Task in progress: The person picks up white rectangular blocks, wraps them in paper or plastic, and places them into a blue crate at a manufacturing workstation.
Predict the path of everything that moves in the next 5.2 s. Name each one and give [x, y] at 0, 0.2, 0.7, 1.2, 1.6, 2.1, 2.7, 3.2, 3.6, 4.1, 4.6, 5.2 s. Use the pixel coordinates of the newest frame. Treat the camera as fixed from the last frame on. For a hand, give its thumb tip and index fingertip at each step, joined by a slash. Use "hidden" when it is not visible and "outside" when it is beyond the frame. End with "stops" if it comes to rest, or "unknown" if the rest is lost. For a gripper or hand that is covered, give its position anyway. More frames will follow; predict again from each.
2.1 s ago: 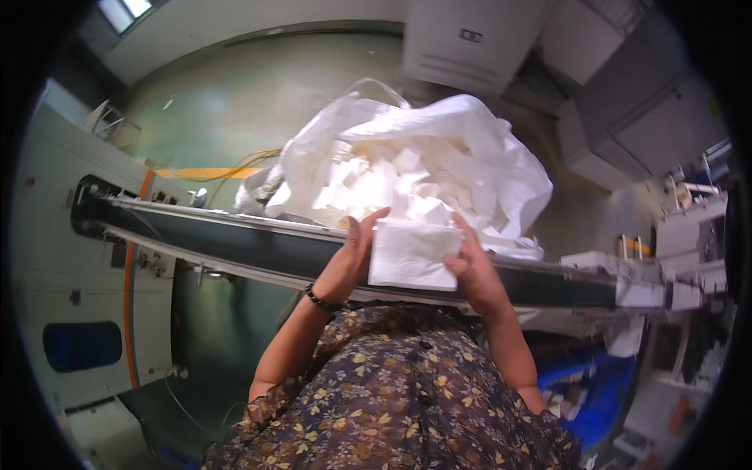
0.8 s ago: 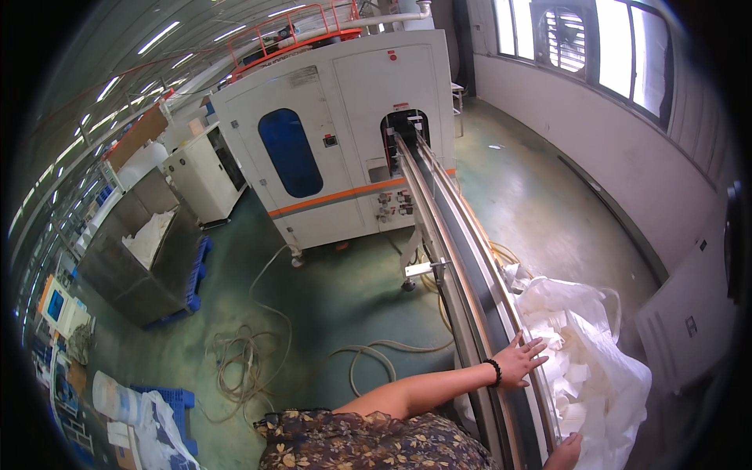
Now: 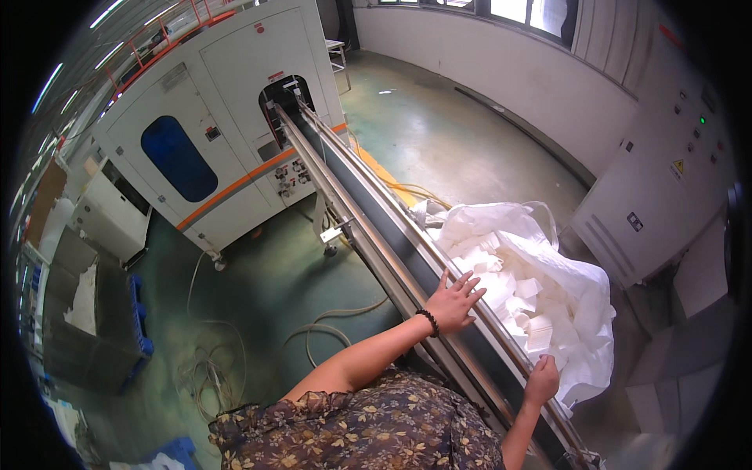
right hand: [545, 357]/[542, 360] [545, 358]/[542, 361] [545, 358]/[542, 359] [544, 358]/[542, 359] [545, 359]/[542, 360] [543, 355]/[541, 355] [389, 316]/[386, 322] [367, 332]/[368, 339] [364, 334]/[366, 342] [364, 324]/[367, 331] [368, 318]/[372, 324] [382, 307]/[386, 314]

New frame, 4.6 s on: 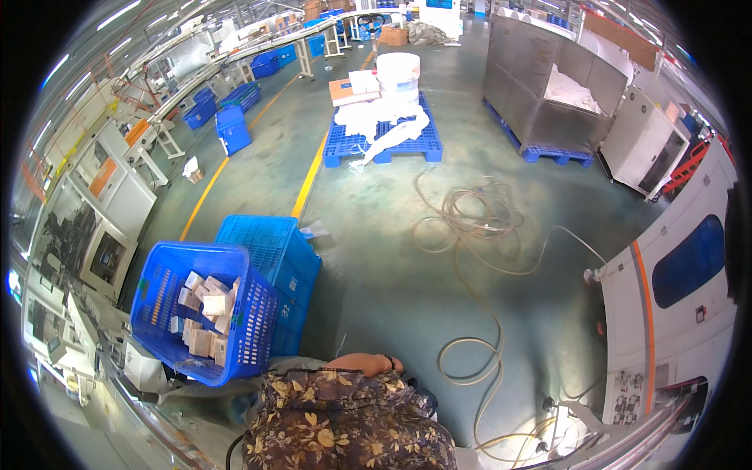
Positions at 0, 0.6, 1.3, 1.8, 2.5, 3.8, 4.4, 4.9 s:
tissue block: [215, 304] [215, 304] [215, 304] [215, 304] [215, 304] [215, 304] [231, 347] [203, 433]
left hand: [394, 380]/[393, 376] [394, 380]/[394, 377] [422, 378]/[419, 375] [437, 407]/[437, 403] [418, 375]/[416, 371] outside [248, 431]/[243, 430] [207, 440]/[217, 443]
right hand: [481, 452]/[472, 452] [479, 466]/[471, 466] outside outside outside [315, 456]/[309, 457] [232, 351]/[226, 330] [192, 428]/[185, 428]

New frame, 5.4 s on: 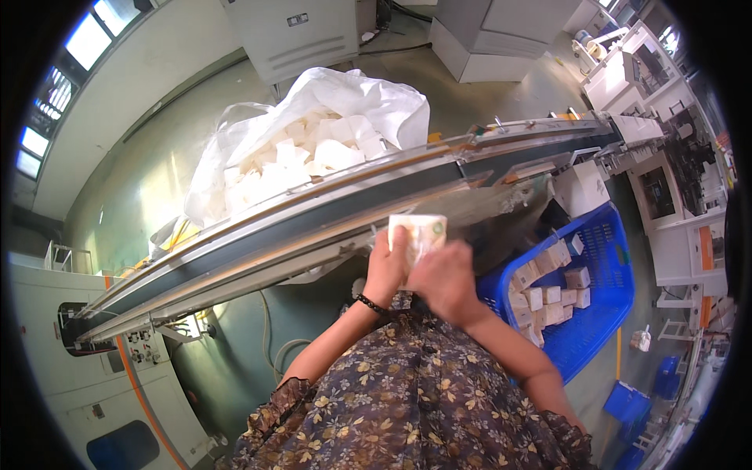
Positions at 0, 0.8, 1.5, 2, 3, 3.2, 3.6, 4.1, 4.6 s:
tissue block: [417, 239] [470, 247] [593, 219] [605, 191] stops
tissue block: hidden hidden hidden hidden [555, 289] [555, 269] [470, 236] [435, 244] [455, 237]
left hand: [397, 227]/[401, 235] [445, 235]/[458, 236] [429, 265]/[428, 254] [421, 276]/[420, 272] [489, 279]/[490, 277] [520, 247]/[522, 263] [465, 228]/[461, 213] [414, 219]/[415, 212] [445, 217]/[447, 210]
right hand: [412, 287]/[404, 277] [542, 169]/[543, 189] [594, 246]/[584, 234] [605, 199]/[597, 204] [567, 303]/[556, 294] [567, 290]/[561, 272] [490, 255]/[493, 225] [435, 222]/[441, 212] [453, 278]/[470, 259]

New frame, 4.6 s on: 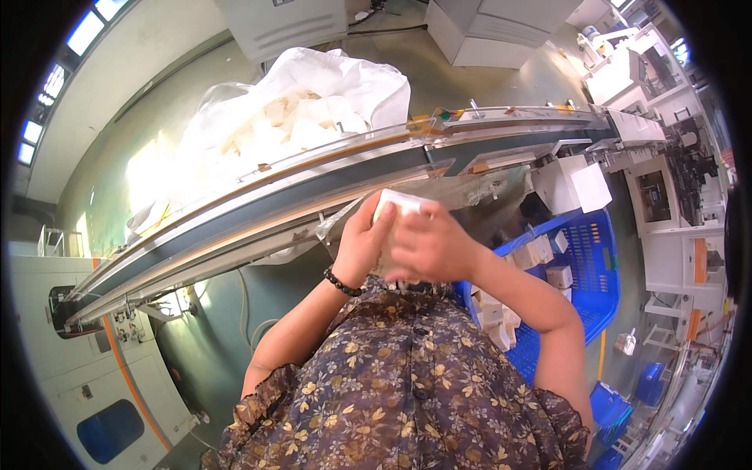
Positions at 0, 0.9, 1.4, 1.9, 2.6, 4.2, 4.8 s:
tissue block: [397, 229] [416, 251] [495, 256] [465, 262] [418, 259] [298, 189] [298, 189]
tissue block: hidden hidden hidden hidden hidden [534, 270] [465, 283]
left hand: [390, 206]/[396, 198] [417, 207]/[399, 228] [424, 258]/[429, 224] [421, 207]/[455, 237] [414, 264]/[406, 231] [216, 209]/[218, 212] [372, 236]/[380, 229]
right hand: [388, 274]/[408, 254] [427, 269]/[435, 230] [529, 284]/[510, 264] [495, 271]/[485, 260] [458, 268]/[457, 246] [487, 164]/[486, 168] [458, 257]/[453, 274]

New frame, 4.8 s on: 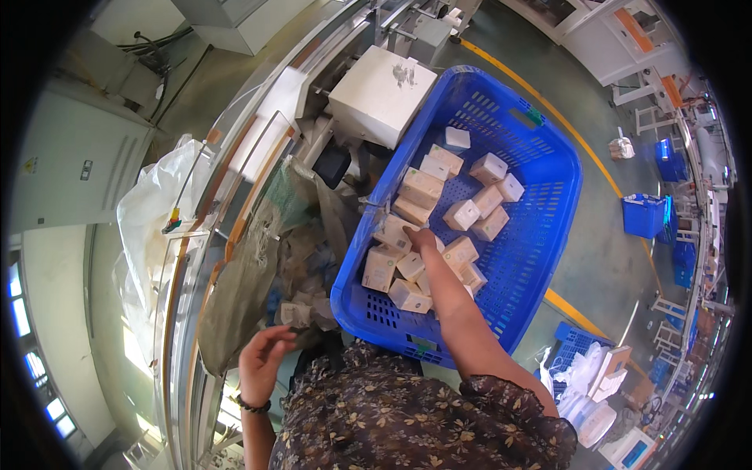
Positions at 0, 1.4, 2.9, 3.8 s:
tissue block: [428, 244] [206, 387] [225, 396] [384, 98]
left hand: [278, 344]/[280, 329] [211, 345]/[228, 335] [213, 351]/[232, 358] [288, 334]/[285, 328]
right hand: [403, 227]/[412, 243] [243, 380]/[234, 383] [224, 301]/[232, 317] [422, 114]/[413, 102]

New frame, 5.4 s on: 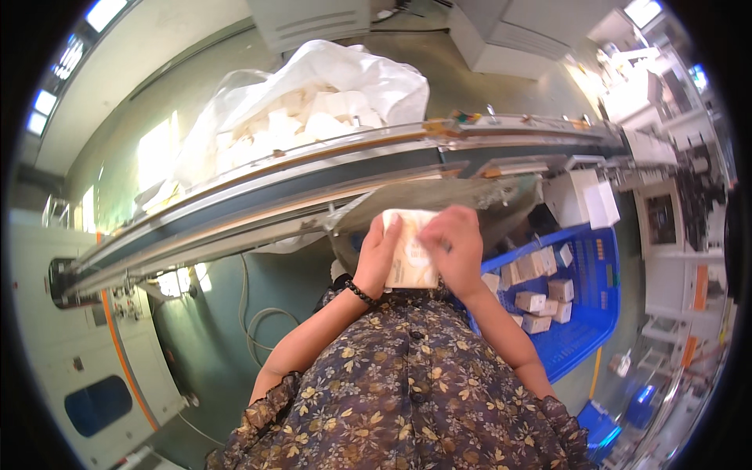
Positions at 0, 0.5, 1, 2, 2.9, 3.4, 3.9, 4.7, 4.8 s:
tissue block: [600, 204] [600, 204] [600, 204] [600, 204] [600, 204] [599, 204] [551, 189] [353, 177] [350, 178]
tissue block: [410, 248] [384, 217] [346, 240] [416, 263] [501, 260] [434, 243] [413, 219] [281, 200] [282, 203]
left hand: [394, 219]/[402, 217] [379, 221]/[388, 223] [322, 224]/[333, 219] [373, 218]/[394, 222] [459, 209]/[483, 237] [418, 259]/[412, 224] [383, 251]/[399, 253] [266, 204]/[276, 194] [261, 209]/[264, 208]
right hand: [425, 238]/[428, 235] [384, 282]/[383, 260] [355, 185]/[353, 185] [429, 274]/[437, 235] [523, 266]/[512, 256] [615, 215]/[603, 223] [563, 216]/[567, 202] [366, 183]/[375, 190] [360, 186]/[394, 197]

